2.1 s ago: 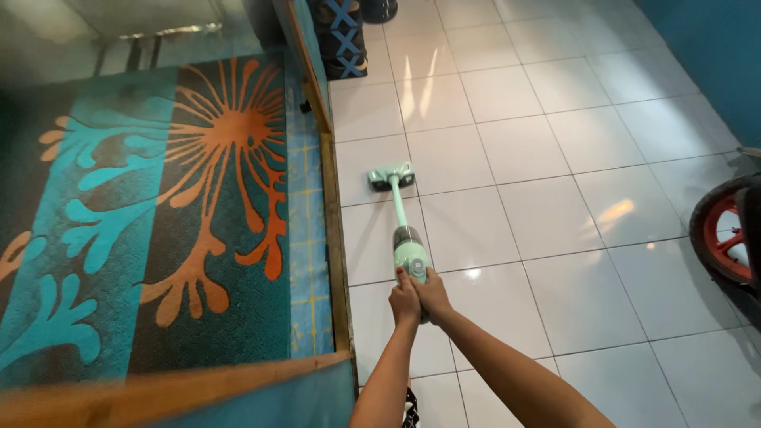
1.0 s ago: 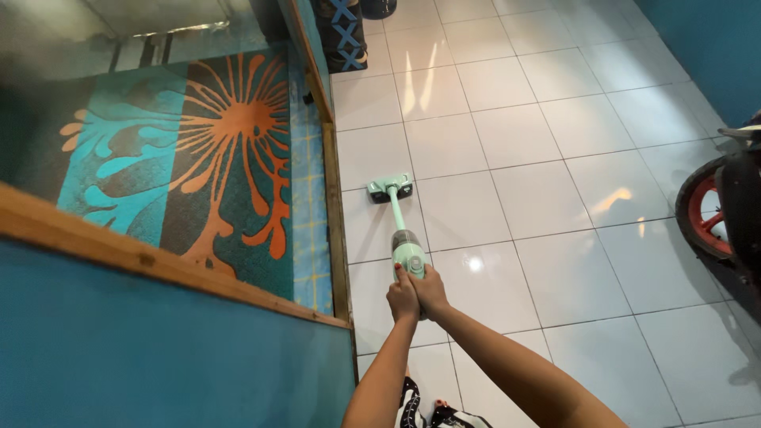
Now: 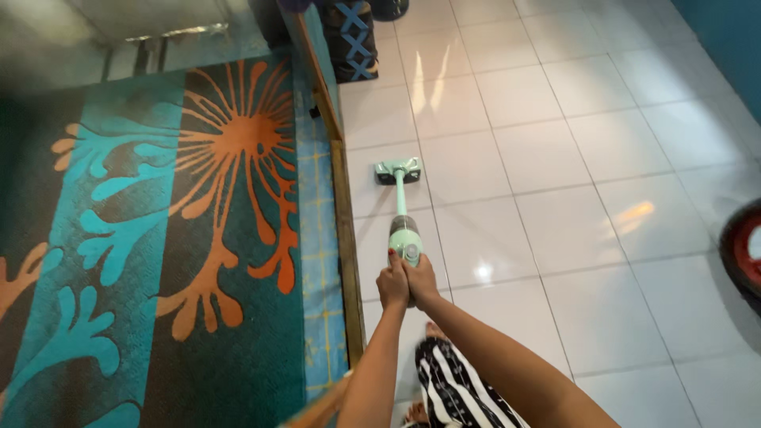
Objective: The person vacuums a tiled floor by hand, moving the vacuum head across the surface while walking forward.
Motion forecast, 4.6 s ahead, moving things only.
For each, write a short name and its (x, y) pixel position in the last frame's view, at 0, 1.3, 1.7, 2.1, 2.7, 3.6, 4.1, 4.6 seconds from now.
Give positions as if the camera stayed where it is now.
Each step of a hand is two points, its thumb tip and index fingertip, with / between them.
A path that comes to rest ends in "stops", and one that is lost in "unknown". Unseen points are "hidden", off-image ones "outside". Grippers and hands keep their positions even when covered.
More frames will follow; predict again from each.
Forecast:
mint green stick vacuum cleaner: (403, 224) (390, 142) (382, 118) (380, 109) (390, 124) (410, 173) (403, 158) (395, 124)
left hand: (392, 249)/(408, 271) (384, 168)/(400, 189) (374, 143)/(392, 166) (374, 132)/(390, 155) (390, 157)/(405, 178) (405, 202)/(420, 223) (398, 185)/(413, 208) (394, 153)/(410, 174)
right hand: (399, 256)/(406, 258) (390, 172)/(398, 178) (380, 148)/(387, 155) (379, 137)/(387, 144) (395, 159)/(402, 165) (413, 205)/(419, 209) (406, 190)/(410, 195) (400, 155)/(406, 160)

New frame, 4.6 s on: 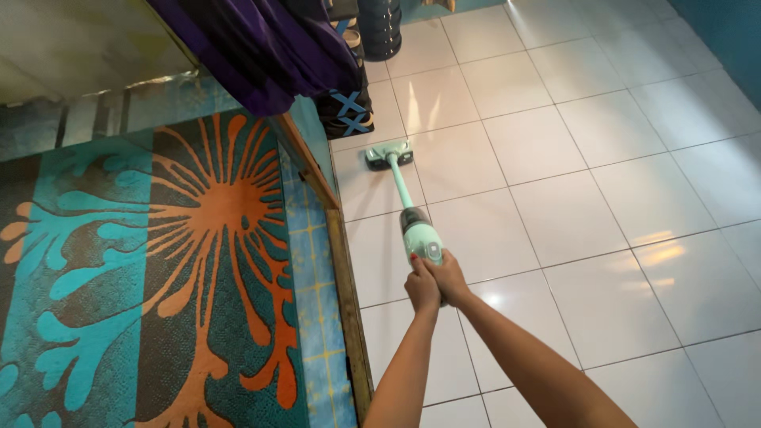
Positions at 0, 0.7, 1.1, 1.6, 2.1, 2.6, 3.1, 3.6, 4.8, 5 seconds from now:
mint green stick vacuum cleaner: (413, 216) (405, 201) (401, 243) (400, 283) (394, 278) (382, 243) (372, 213) (367, 203) (373, 280) (369, 280)
left hand: (414, 255)/(433, 273) (406, 240)/(424, 253) (404, 288)/(424, 302) (398, 317)/(416, 329) (392, 310)/(415, 325) (378, 274)/(399, 291) (370, 245)/(390, 261) (365, 235)/(383, 254) (366, 303)/(383, 319) (364, 304)/(381, 320)
right hand: (422, 258)/(429, 260) (411, 244)/(421, 243) (409, 291)/(417, 289) (402, 326)/(407, 328) (395, 316)/(403, 317) (382, 278)/(391, 280) (373, 248)/(384, 251) (370, 239)/(379, 242) (370, 312)/(372, 320) (367, 311)/(368, 318)

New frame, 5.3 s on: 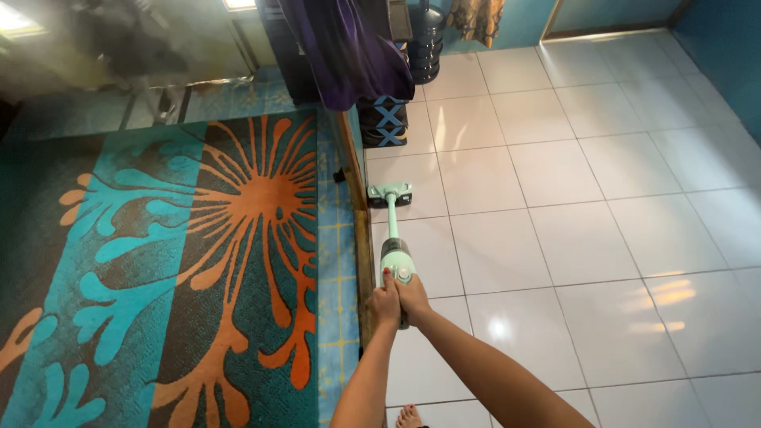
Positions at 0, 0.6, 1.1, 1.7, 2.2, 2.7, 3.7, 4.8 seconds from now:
mint green stick vacuum cleaner: (395, 246) (390, 215) (391, 203) (413, 236) (433, 276) (446, 284) (434, 219) (451, 159)
left hand: (387, 270)/(396, 291) (385, 239)/(398, 261) (385, 229)/(398, 248) (413, 263)/(426, 283) (431, 294)/(437, 318) (442, 304)/(443, 326) (431, 236)/(430, 261) (444, 176)/(446, 202)
right hand: (391, 275)/(396, 280) (389, 243)/(395, 246) (389, 235)/(401, 237) (419, 269)/(430, 271) (437, 304)/(446, 307) (444, 313)/(452, 314) (433, 247)/(439, 253) (448, 180)/(456, 188)

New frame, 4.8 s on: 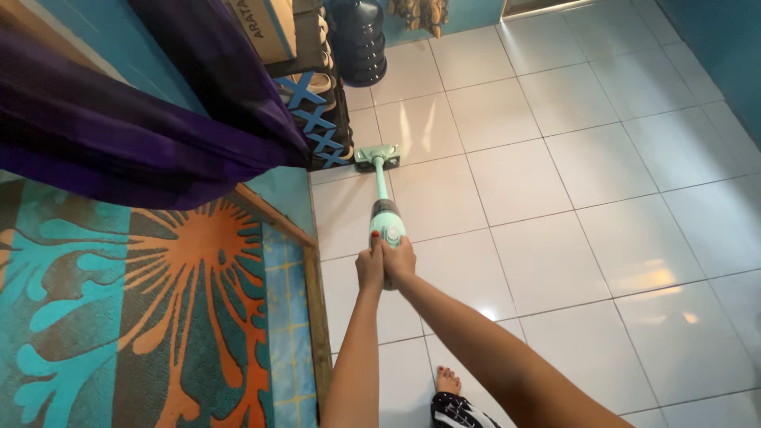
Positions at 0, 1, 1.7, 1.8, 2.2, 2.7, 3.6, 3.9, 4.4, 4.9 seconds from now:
mint green stick vacuum cleaner: (384, 209) (396, 175) (381, 141) (379, 137) (378, 129) (381, 128) (395, 207) (402, 233) (395, 224) (384, 196)
left hand: (376, 233)/(386, 256) (398, 197)/(409, 218) (378, 156)/(391, 181) (378, 152)/(391, 177) (379, 149)/(391, 172) (385, 158)/(396, 176) (396, 228)/(408, 246) (400, 255)/(410, 274) (391, 244)/(396, 267) (378, 213)/(383, 236)
right hand: (380, 239)/(393, 242) (401, 202)/(410, 206) (380, 163)/(388, 169) (379, 160)/(387, 165) (381, 153)/(387, 157) (386, 158)/(393, 159) (399, 234)/(404, 239) (403, 264)/(406, 271) (393, 253)/(404, 257) (381, 222)/(391, 230)

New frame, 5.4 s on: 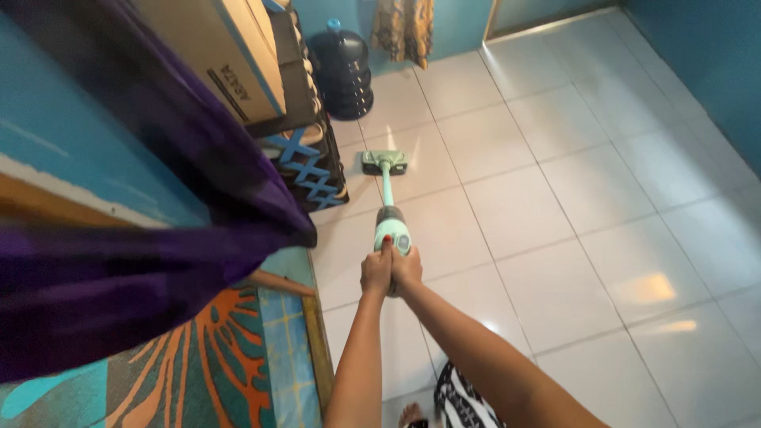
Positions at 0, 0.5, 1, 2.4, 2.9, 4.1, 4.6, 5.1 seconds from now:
mint green stick vacuum cleaner: (390, 215) (395, 183) (396, 164) (419, 171) (414, 154) (411, 120) (416, 139) (428, 165)
left hand: (388, 240)/(393, 260) (390, 202)/(395, 224) (392, 191)/(396, 214) (413, 203)/(420, 223) (412, 184)/(422, 203) (416, 144)/(425, 161) (418, 173)/(427, 192) (421, 182)/(425, 204)
right hand: (391, 247)/(401, 252) (391, 211)/(402, 216) (394, 194)/(404, 199) (417, 205)/(429, 206) (414, 182)/(422, 185) (415, 145)/(418, 149) (421, 174)/(431, 175) (424, 190)/(436, 192)

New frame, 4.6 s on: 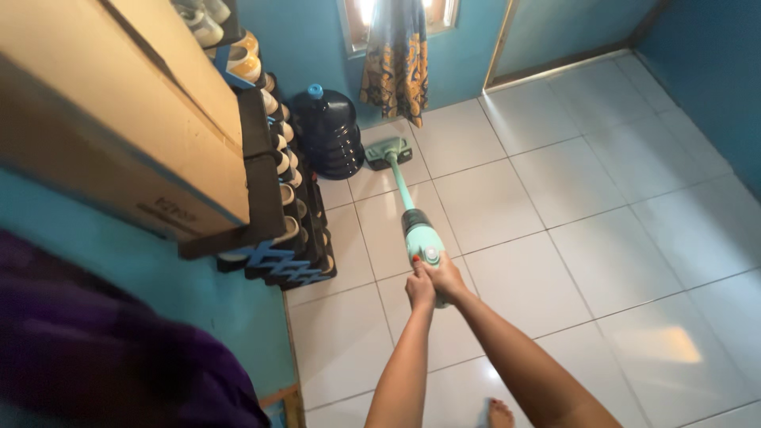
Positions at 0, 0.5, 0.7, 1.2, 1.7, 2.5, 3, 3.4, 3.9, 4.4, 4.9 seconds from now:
mint green stick vacuum cleaner: (414, 219) (428, 253) (429, 251) (421, 230) (423, 195) (434, 211) (446, 247) (458, 291) (479, 344) (477, 329) (471, 301)
left hand: (417, 259)/(427, 275) (420, 278)/(425, 296) (419, 282)/(427, 301) (412, 256)/(419, 278) (421, 228)/(432, 250) (430, 257)/(448, 266) (438, 279)/(450, 295) (454, 316)/(455, 333) (478, 367)/(477, 383) (482, 369)/(490, 383) (462, 350)/(479, 360)
right hand: (419, 264)/(431, 261) (424, 287)/(438, 284) (423, 289)/(436, 285) (417, 265)/(430, 263) (425, 231)/(436, 230) (436, 258)/(452, 249) (447, 286)/(449, 291) (461, 324)/(466, 326) (483, 376)/(477, 383) (488, 376)/(500, 370) (473, 358)/(488, 347)

